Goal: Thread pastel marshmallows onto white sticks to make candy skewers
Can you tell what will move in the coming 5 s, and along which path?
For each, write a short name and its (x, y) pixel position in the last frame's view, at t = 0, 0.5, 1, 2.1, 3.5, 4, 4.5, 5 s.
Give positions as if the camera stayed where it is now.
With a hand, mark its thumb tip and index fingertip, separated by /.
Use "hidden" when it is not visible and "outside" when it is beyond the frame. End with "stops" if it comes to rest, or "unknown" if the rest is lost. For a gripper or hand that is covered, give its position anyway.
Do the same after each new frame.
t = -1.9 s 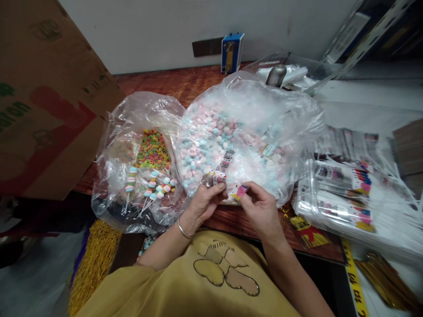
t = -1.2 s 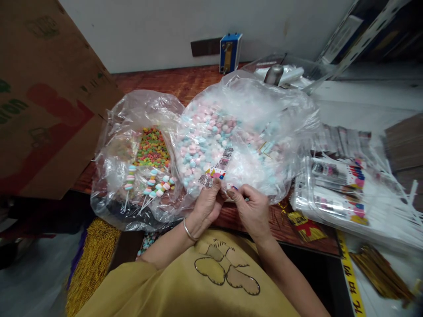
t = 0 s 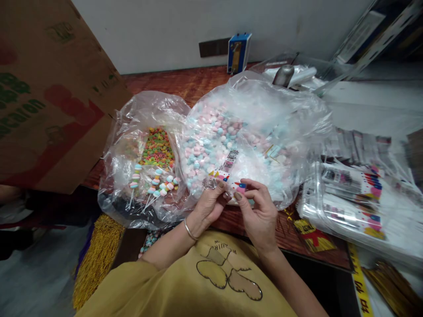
clear printed candy sleeve: (223, 187) (219, 183) (217, 184) (94, 219) (168, 180) (187, 177) (202, 174) (208, 174)
pastel marshmallow skewer with green candies: hidden hidden hidden (161, 188) (200, 193) (219, 196) (228, 192) (232, 190)
left hand: (226, 183)/(224, 186) (211, 175)/(218, 183) (217, 174)/(216, 184) (74, 212)/(92, 220) (162, 168)/(167, 178) (185, 168)/(185, 175) (205, 166)/(203, 172) (220, 167)/(217, 170)
right hand: (238, 194)/(238, 197) (227, 197)/(229, 189) (223, 197)/(221, 191) (152, 203)/(153, 206) (229, 214)/(219, 209) (253, 224)/(243, 214) (251, 211)/(244, 213) (255, 218)/(252, 218)

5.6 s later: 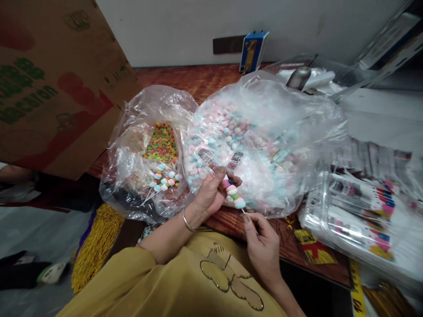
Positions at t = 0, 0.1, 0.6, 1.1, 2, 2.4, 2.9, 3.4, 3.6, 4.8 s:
clear printed candy sleeve: (214, 167) (214, 169) (219, 171) (220, 168) (227, 170) (238, 177) (241, 178) (245, 173) (241, 173) (240, 174)
pastel marshmallow skewer with green candies: (231, 189) (230, 189) (233, 190) (236, 186) (236, 184) (239, 180) (241, 179) (246, 176) (242, 176) (241, 176)
left hand: (227, 167)/(227, 173) (228, 166)/(230, 175) (236, 171)/(237, 179) (231, 166)/(241, 170) (243, 167)/(241, 174) (258, 185)/(253, 194) (260, 194)/(265, 193) (260, 198)/(252, 193) (260, 202)/(253, 199) (252, 197)/(249, 200)
right hand: (245, 216)/(241, 222) (245, 219)/(242, 220) (243, 214)/(240, 221) (251, 208)/(245, 217) (247, 210)/(234, 213) (248, 204)/(240, 213) (250, 205)/(245, 216) (251, 205)/(246, 215) (250, 204)/(245, 215) (251, 199)/(247, 206)

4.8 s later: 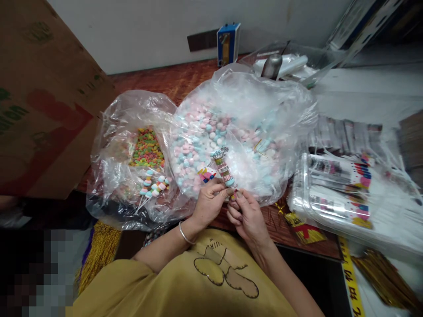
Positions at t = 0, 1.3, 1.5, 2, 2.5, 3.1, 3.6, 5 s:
clear printed candy sleeve: (223, 169) (209, 185) (216, 186) (226, 194) (224, 189) (219, 178) (214, 173) (182, 193)
pastel marshmallow skewer with green candies: (225, 172) (209, 185) (216, 186) (226, 194) (222, 189) (218, 179) (213, 175) (182, 193)
gold twist tie: hidden (270, 218) (272, 222) (211, 196) (209, 197) (213, 194) (210, 195) (188, 195)
left hand: (237, 190)/(235, 194) (208, 199)/(206, 204) (209, 198)/(208, 205) (206, 199)/(212, 195) (203, 198)/(211, 196) (211, 195)/(214, 193) (209, 193)/(216, 195) (170, 200)/(182, 204)
right hand: (236, 193)/(235, 199) (276, 227)/(276, 229) (282, 229)/(280, 229) (212, 209)/(206, 205) (209, 203)/(208, 201) (216, 195)/(214, 197) (215, 197)/(212, 201) (188, 198)/(191, 200)

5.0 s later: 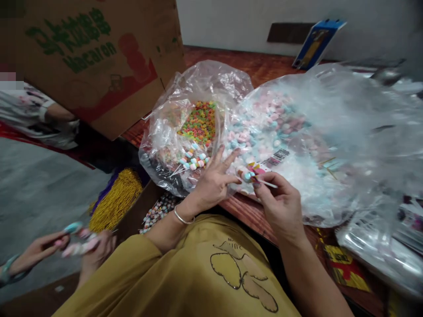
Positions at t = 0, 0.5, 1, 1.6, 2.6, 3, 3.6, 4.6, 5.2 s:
clear printed candy sleeve: (246, 174) (146, 199) hidden hidden hidden hidden hidden hidden hidden
pastel marshmallow skewer with green candies: (246, 174) (146, 199) hidden hidden hidden hidden hidden hidden hidden
clear printed candy sleeve: (271, 161) (271, 161) (271, 161) (273, 161) (268, 184) (270, 180) (340, 156) (285, 171) (280, 169)
left hand: (225, 176)/(237, 184) (105, 213)/(125, 201) (249, 174)/(258, 167) (262, 160)/(258, 160) (284, 179)/(272, 178) (281, 173)/(268, 171) (292, 148)/(267, 131) (305, 163)/(278, 173) (287, 155)/(269, 166)
right hand: (253, 181)/(254, 184) (158, 199)/(153, 201) (228, 212)/(224, 217) (272, 170)/(265, 177) (282, 191)/(277, 196) (281, 188)/(278, 199) (381, 162)/(363, 168) (309, 176)/(300, 192) (327, 185)/(323, 179)

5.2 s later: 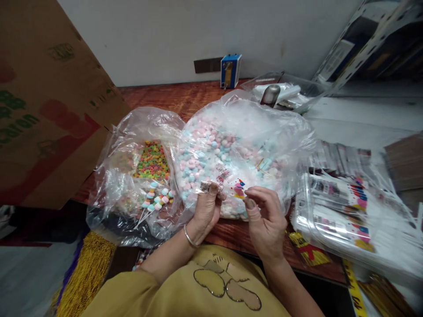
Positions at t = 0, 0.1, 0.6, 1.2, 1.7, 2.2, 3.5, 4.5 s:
clear printed candy sleeve: (223, 188) (223, 189) (226, 190) (227, 189) (229, 190) (228, 191) (85, 231) (167, 191)
pastel marshmallow skewer with orange candies: hidden hidden hidden hidden hidden hidden (164, 202) (201, 207)
left hand: (216, 182)/(214, 190) (217, 184)/(214, 189) (226, 188)/(223, 190) (227, 186)/(222, 194) (223, 182)/(222, 191) (228, 181)/(224, 188) (79, 227)/(81, 232) (160, 182)/(160, 190)
right hand: (248, 199)/(245, 194) (245, 199)/(245, 195) (239, 197)/(234, 194) (237, 197)/(233, 191) (237, 199)/(235, 196) (234, 206)/(237, 200) (134, 227)/(138, 223) (220, 236)/(215, 232)

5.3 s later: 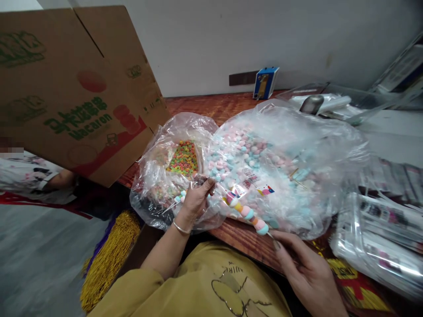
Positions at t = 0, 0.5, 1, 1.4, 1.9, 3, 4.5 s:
clear printed candy sleeve: (213, 188) (223, 184) (224, 185) (225, 182) (225, 179) (236, 187) (238, 183)
pastel marshmallow skewer with orange candies: (247, 212) (245, 207) (243, 205) (242, 205) (241, 203) (244, 204) (248, 204)
left hand: (214, 178)/(208, 182) (224, 175)/(224, 178) (230, 173)/(228, 176) (232, 171)/(232, 178) (234, 172)/(235, 184) (243, 177)/(244, 188) (244, 179)/(249, 192)
right hand: (278, 244)/(270, 238) (264, 238)/(261, 235) (260, 232)/(257, 236) (259, 233)/(255, 229) (256, 230)/(250, 231) (249, 227)/(247, 221) (259, 223)/(255, 234)

